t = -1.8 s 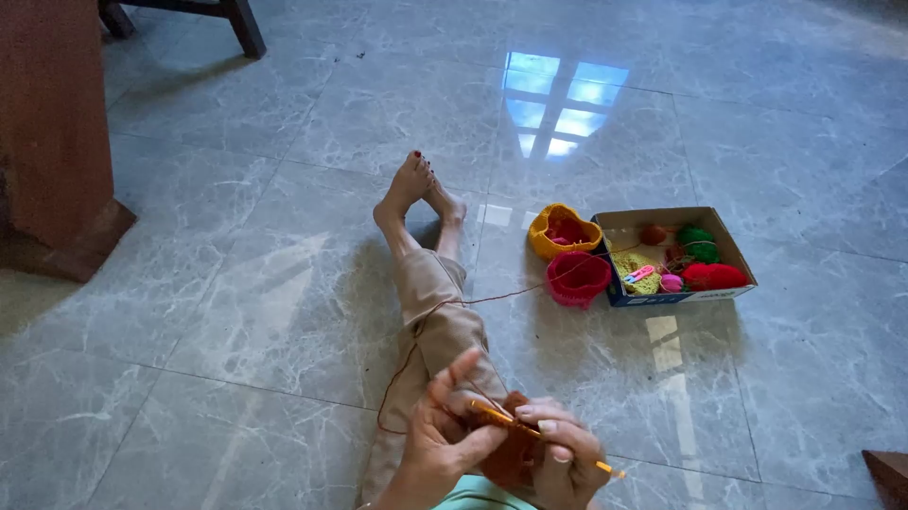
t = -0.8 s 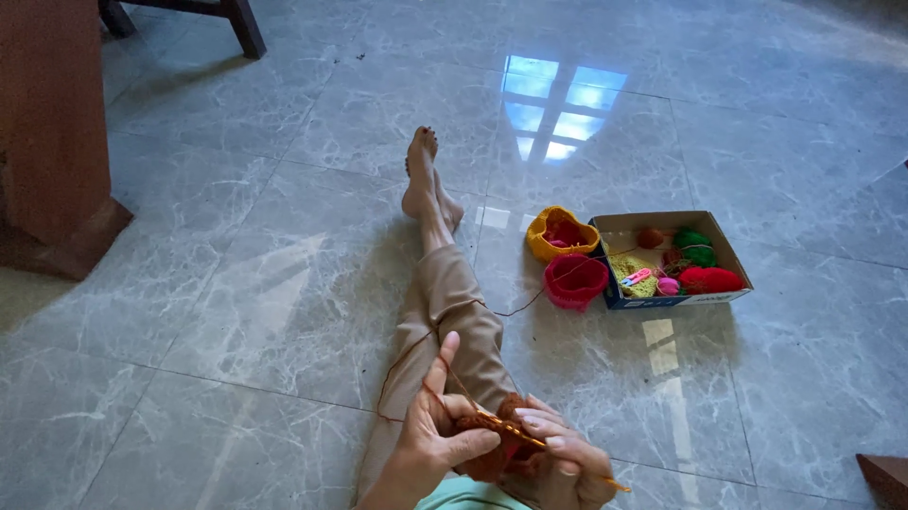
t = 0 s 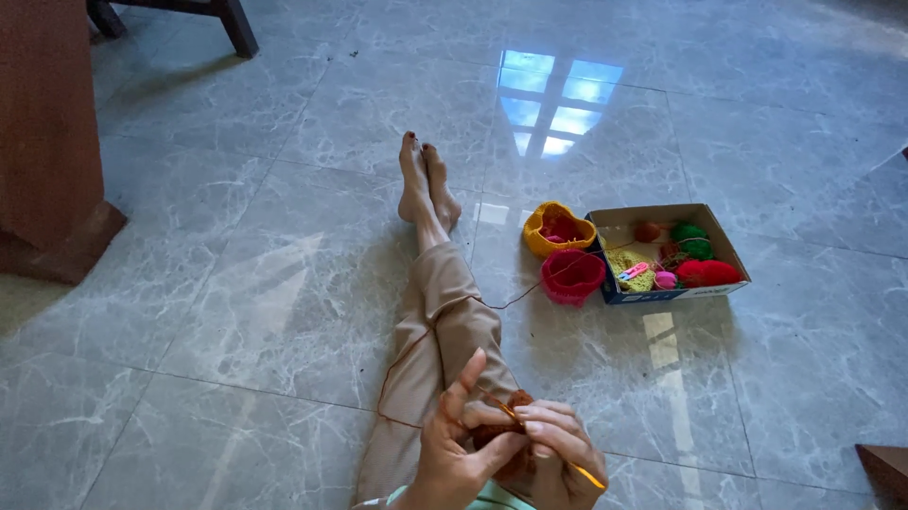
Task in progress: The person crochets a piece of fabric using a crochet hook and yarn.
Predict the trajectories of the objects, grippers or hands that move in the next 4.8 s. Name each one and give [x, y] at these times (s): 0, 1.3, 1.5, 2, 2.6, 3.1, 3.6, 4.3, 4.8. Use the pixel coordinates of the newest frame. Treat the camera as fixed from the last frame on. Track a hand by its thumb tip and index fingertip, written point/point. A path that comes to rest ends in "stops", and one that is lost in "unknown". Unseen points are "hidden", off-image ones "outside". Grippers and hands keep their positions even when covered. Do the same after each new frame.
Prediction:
orange crochet hook: [543, 441] [521, 434] [534, 443] [553, 440] [539, 434] [565, 430] [548, 456] [542, 460] [544, 433]
rust-brown and red crochet piece: [506, 442] [502, 453] [500, 457] [498, 453] [507, 455] [509, 466] [511, 447] [501, 452] [502, 452]
left hand: [516, 443]/[484, 360] [504, 447]/[463, 350] [492, 455]/[483, 363] [474, 444]/[480, 379] [483, 443]/[473, 369] [480, 435]/[474, 365] [481, 426]/[464, 370] [475, 436]/[474, 363] [485, 438]/[484, 372]
right hand: [534, 448]/[532, 432] [516, 447]/[513, 432] [539, 462]/[532, 442] [568, 444]/[557, 440] [533, 438]/[533, 426] [600, 431]/[575, 423] [558, 473]/[556, 453] [565, 484]/[552, 458] [564, 444]/[541, 430]

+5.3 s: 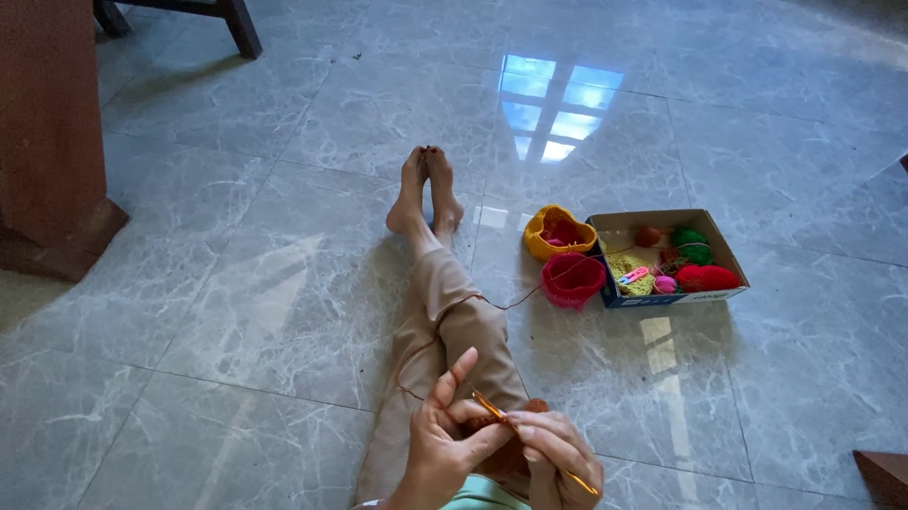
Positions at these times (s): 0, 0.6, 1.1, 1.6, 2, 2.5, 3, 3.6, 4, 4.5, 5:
orange crochet hook: [535, 443] [562, 448] [526, 426] [540, 445] [532, 448] [564, 440] [541, 429] [558, 421] [568, 441] [531, 456] [529, 447]
rust-brown and red crochet piece: [505, 442] [504, 447] [506, 443] [502, 448] [497, 460] [504, 456] [506, 452] [506, 459] [507, 451] [520, 441] [508, 448]
left hand: [505, 432]/[473, 357] [471, 434]/[456, 344] [508, 443]/[464, 351] [498, 448]/[461, 345] [487, 455]/[477, 354] [487, 443]/[486, 364] [482, 437]/[470, 366] [477, 429]/[465, 354] [477, 425]/[463, 361] [494, 441]/[485, 372] [491, 443]/[452, 334]
right hand: [526, 449]/[521, 433] [577, 458]/[561, 446] [521, 437]/[515, 421] [535, 459]/[530, 442] [543, 469]/[533, 451] [583, 447]/[562, 440] [541, 435]/[536, 425] [592, 415]/[570, 413] [583, 437]/[572, 433] [520, 481]/[530, 464] [524, 479]/[528, 461]

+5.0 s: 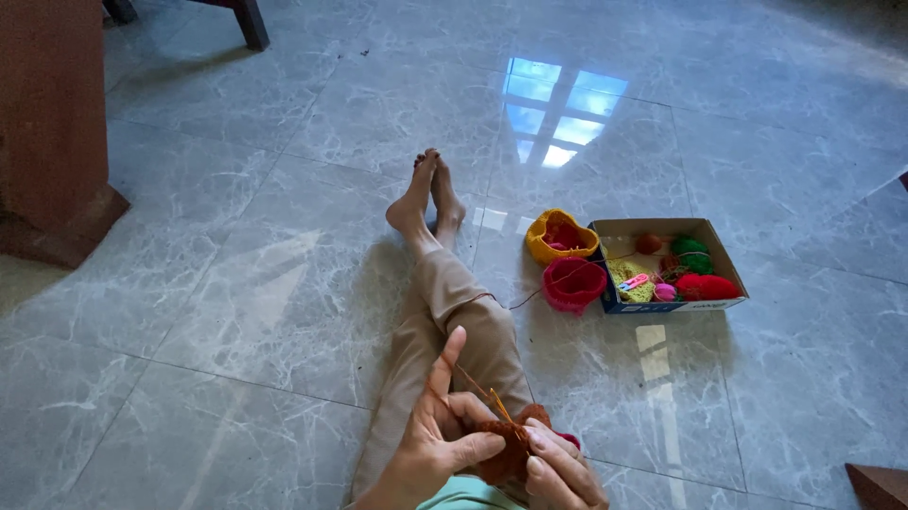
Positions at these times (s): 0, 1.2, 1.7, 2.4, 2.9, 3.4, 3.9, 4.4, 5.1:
orange crochet hook: [532, 449] [541, 449] [556, 457] [533, 437] [527, 434] [558, 452] [543, 425] [557, 434] [553, 430]
left hand: [496, 443]/[459, 334] [514, 448]/[471, 353] [485, 449]/[464, 342] [505, 445]/[452, 343] [506, 442]/[442, 346] [466, 453]/[479, 357] [502, 448]/[495, 362] [493, 452]/[475, 350] [488, 444]/[488, 358]
right hand: [526, 482]/[531, 463] [537, 462]/[533, 448] [577, 471]/[559, 456] [526, 447]/[527, 437] [518, 445]/[514, 426] [578, 464]/[559, 451] [565, 430]/[545, 423] [579, 432]/[560, 427] [575, 428]/[557, 426]

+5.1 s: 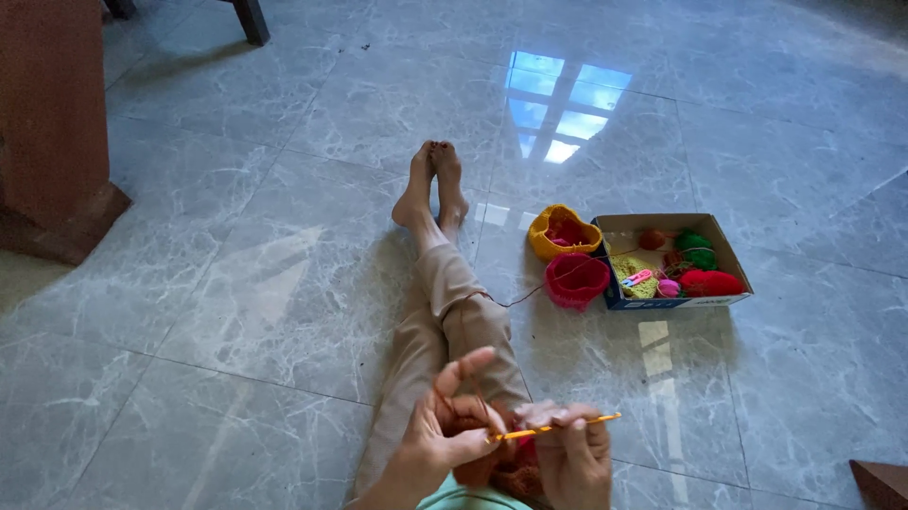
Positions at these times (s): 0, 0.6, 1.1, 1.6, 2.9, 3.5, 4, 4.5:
orange crochet hook: [555, 426] [557, 424] [565, 449] [561, 435] [593, 439] [573, 475] [538, 463] [563, 462]
rust-brown and red crochet piece: [505, 460] [505, 455] [501, 458] [501, 460] [543, 474] [544, 463] [526, 471] [534, 462]
left hand: [490, 441]/[490, 355] [491, 430]/[476, 344] [481, 431]/[497, 361] [483, 448]/[512, 382] [502, 456]/[494, 365] [510, 447]/[494, 388] [508, 457]/[503, 367] [457, 421]/[449, 446]
right hand: [577, 424]/[559, 422] [584, 429]/[564, 420] [586, 460]/[569, 449] [591, 428]/[570, 427] [630, 438]/[601, 433] [575, 486]/[570, 469] [542, 491]/[543, 469] [566, 484]/[563, 457]

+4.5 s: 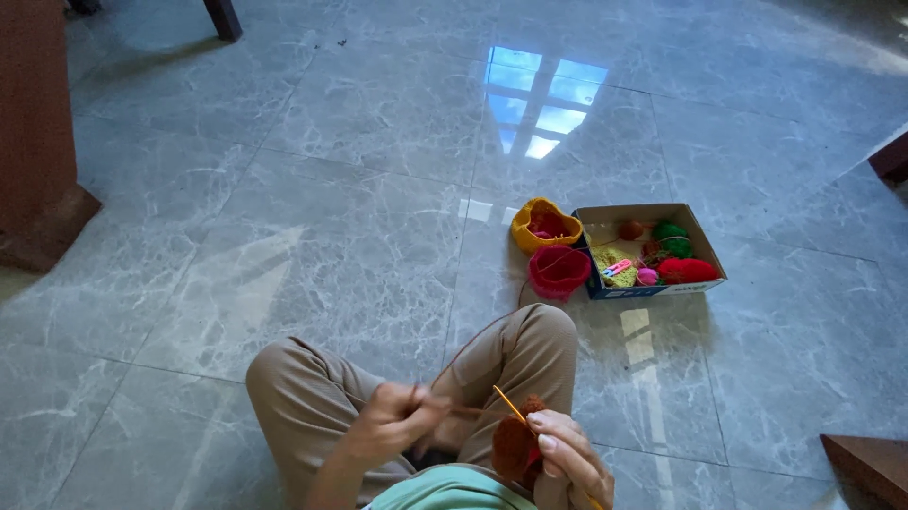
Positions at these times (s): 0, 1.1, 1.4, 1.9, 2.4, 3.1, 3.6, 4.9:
orange crochet hook: [546, 446] [532, 450] [566, 458] [539, 437] [546, 440] [530, 435] [566, 429] [562, 414]
rust-brown and red crochet piece: [518, 448] [505, 465] [508, 453] [507, 447] [502, 453] [505, 455] [496, 451] [509, 454]
left hand: [443, 411]/[435, 436] [497, 444]/[477, 345] [489, 435]/[452, 335] [503, 441]/[475, 355] [492, 438]/[466, 341] [507, 448]/[468, 348] [459, 432]/[475, 361] [481, 436]/[486, 380]
right hand: [549, 467]/[546, 441] [544, 479]/[530, 452] [579, 475]/[561, 449] [543, 444]/[532, 432] [560, 455]/[543, 436] [525, 452]/[522, 435] [593, 434]/[570, 423] [594, 410]/[569, 407]

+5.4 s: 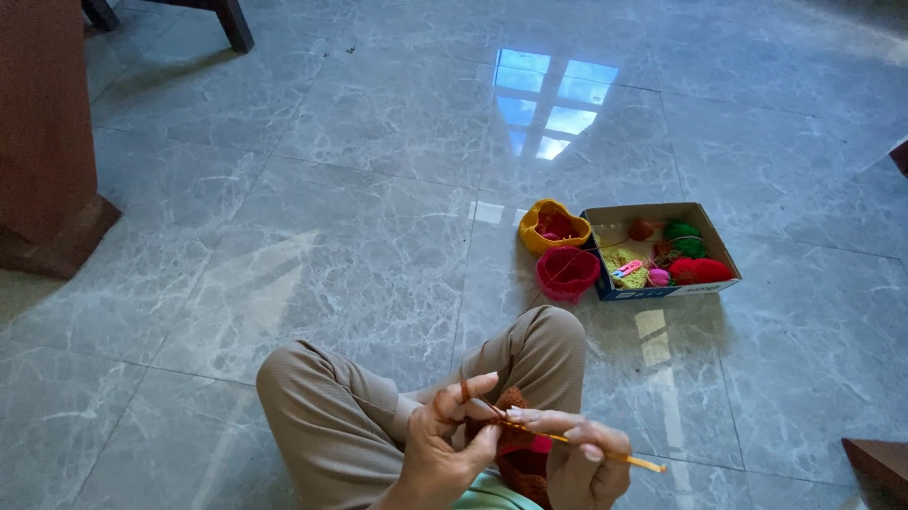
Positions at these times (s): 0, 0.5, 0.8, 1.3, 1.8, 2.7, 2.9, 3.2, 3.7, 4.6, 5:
orange crochet hook: [579, 445] [547, 454] [530, 433] [583, 443] [557, 441] [567, 439] [553, 439] [537, 440] [573, 446] [576, 460] [570, 458]
left hand: [495, 435]/[492, 383] [497, 424]/[489, 384] [508, 436]/[485, 362] [479, 423]/[481, 402] [512, 440]/[483, 354] [519, 454]/[521, 416] [516, 451]/[470, 346] [512, 452]/[486, 347] [467, 443]/[487, 372] [470, 445]/[496, 366] [504, 446]/[484, 366]
right hand: [598, 458]/[576, 436] [550, 479]/[548, 458] [520, 460]/[527, 441] [600, 438]/[582, 435] [555, 448]/[551, 434] [567, 449]/[555, 432] [551, 450]/[549, 438] [553, 468]/[540, 446] [593, 451]/[571, 444] [599, 478]/[578, 458] [585, 480]/[568, 454]

